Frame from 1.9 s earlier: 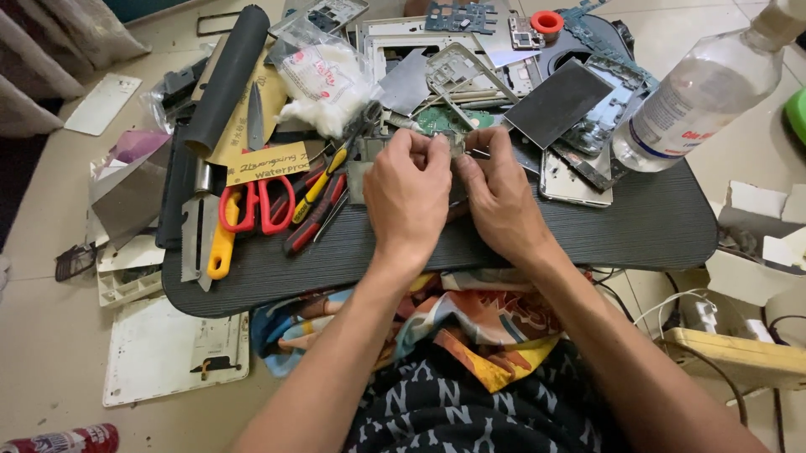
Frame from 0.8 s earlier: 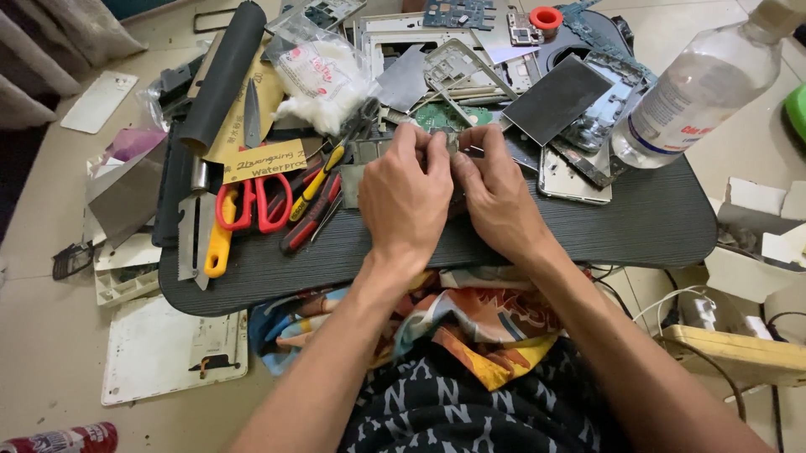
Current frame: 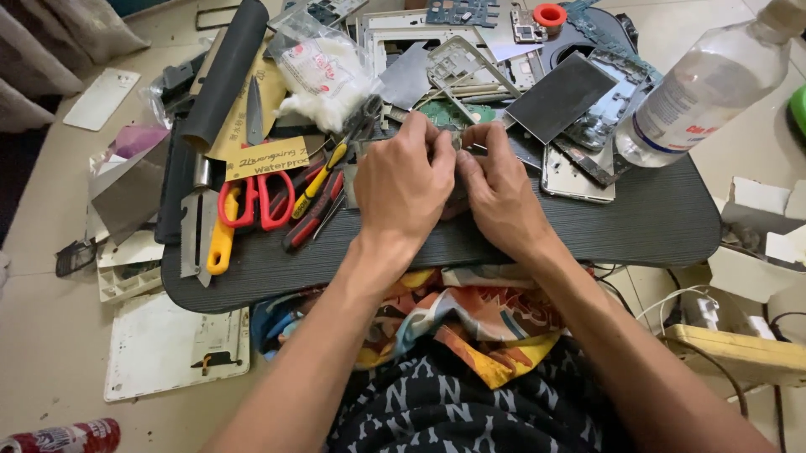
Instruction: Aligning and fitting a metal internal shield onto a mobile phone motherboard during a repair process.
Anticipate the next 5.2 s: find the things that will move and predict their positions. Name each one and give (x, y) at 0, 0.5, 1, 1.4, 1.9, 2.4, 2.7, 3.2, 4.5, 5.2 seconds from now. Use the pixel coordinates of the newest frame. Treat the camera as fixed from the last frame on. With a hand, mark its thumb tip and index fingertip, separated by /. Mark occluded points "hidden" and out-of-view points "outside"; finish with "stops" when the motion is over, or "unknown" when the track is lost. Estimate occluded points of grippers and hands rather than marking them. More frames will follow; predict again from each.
grey metal phone frame plate: (456, 181) (457, 182) (456, 179) (453, 182) (443, 196) (491, 216) (492, 223) stops
small thin metal piece: hidden hidden hidden hidden (405, 140) (414, 169) (424, 187) (425, 184) (436, 190) (433, 190)
left hand: (445, 136)/(436, 149) (445, 135)/(435, 146) (446, 143)/(435, 156) (438, 118)/(437, 137) (406, 153)/(408, 148) (413, 177)/(419, 188) (417, 194)/(417, 203) (420, 195)/(422, 203) (432, 198)/(428, 207) (429, 201)/(423, 208)
right hand: (466, 155)/(460, 143) (468, 151)/(465, 141) (467, 152)/(461, 139) (498, 121)/(480, 122) (473, 140)/(468, 129) (457, 157)/(452, 151) (455, 161)/(450, 158) (455, 161)/(451, 157) (455, 165)/(450, 158) (451, 167)/(449, 156)

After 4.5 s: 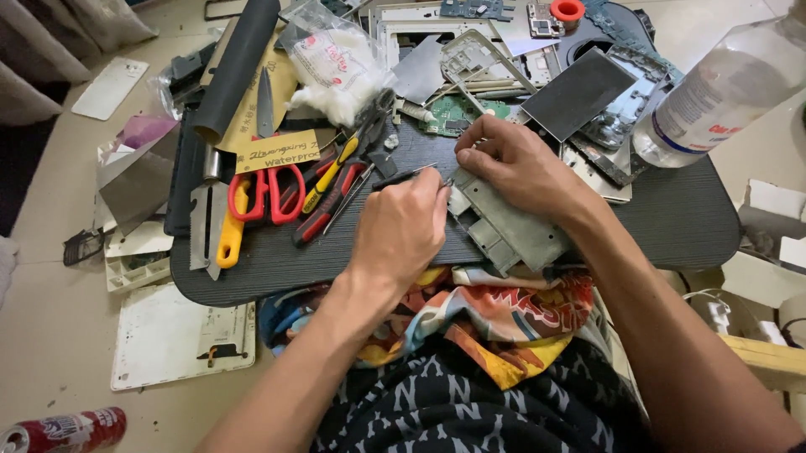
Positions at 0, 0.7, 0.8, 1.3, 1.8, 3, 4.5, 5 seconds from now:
small thin metal piece: (447, 184) (443, 184) (439, 188) (430, 182) (439, 183) (440, 187) (431, 176) (430, 171)
left hand: (443, 191)/(438, 201) (439, 195)/(433, 202) (435, 199)/(428, 206) (423, 191)/(425, 201) (436, 193)/(429, 200) (432, 199)/(426, 204) (430, 191)/(425, 201) (427, 184)/(425, 196)
right hand: (466, 159)/(460, 151) (462, 160)/(460, 150) (463, 158)/(460, 146) (464, 154)/(464, 143) (466, 150)/(463, 139) (467, 157)/(466, 143) (472, 150)/(474, 132) (472, 148)/(477, 130)

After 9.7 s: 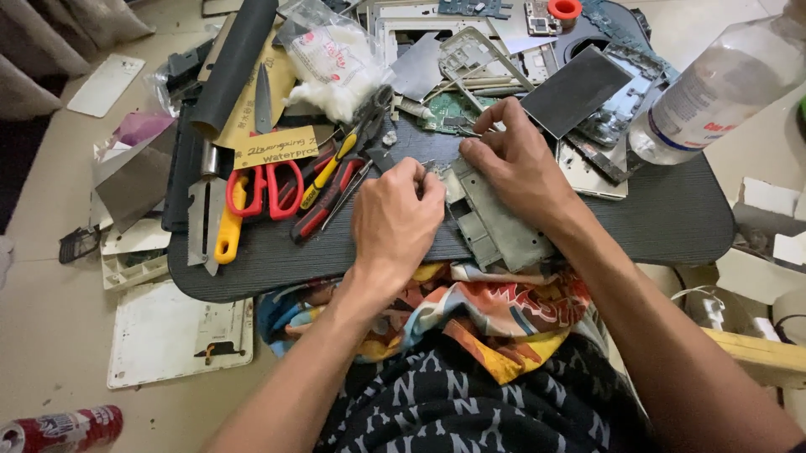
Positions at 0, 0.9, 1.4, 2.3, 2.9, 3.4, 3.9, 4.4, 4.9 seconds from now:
grey metal phone frame plate: (494, 216) (494, 215) (494, 214) (495, 211) (500, 216) (473, 116) (479, 99) (477, 106) (472, 105)
small thin metal piece: (429, 166) (427, 166) (411, 157) (411, 148) (431, 157) (401, 129) (435, 156) (446, 170) (446, 171)
left hand: (427, 180)/(424, 193) (425, 178)/(426, 193) (416, 170)/(420, 186) (421, 158)/(429, 170) (438, 168)/(434, 174) (407, 142)/(413, 146) (436, 162)/(442, 178) (442, 177)/(447, 190) (439, 180)/(442, 190)
right hand: (466, 150)/(476, 129) (465, 148)/(474, 128) (468, 150)/(476, 131) (467, 155)/(470, 152) (463, 159)/(459, 155) (613, 102)/(464, 99) (494, 111)/(496, 116) (491, 117)/(490, 119) (487, 121)/(485, 121)

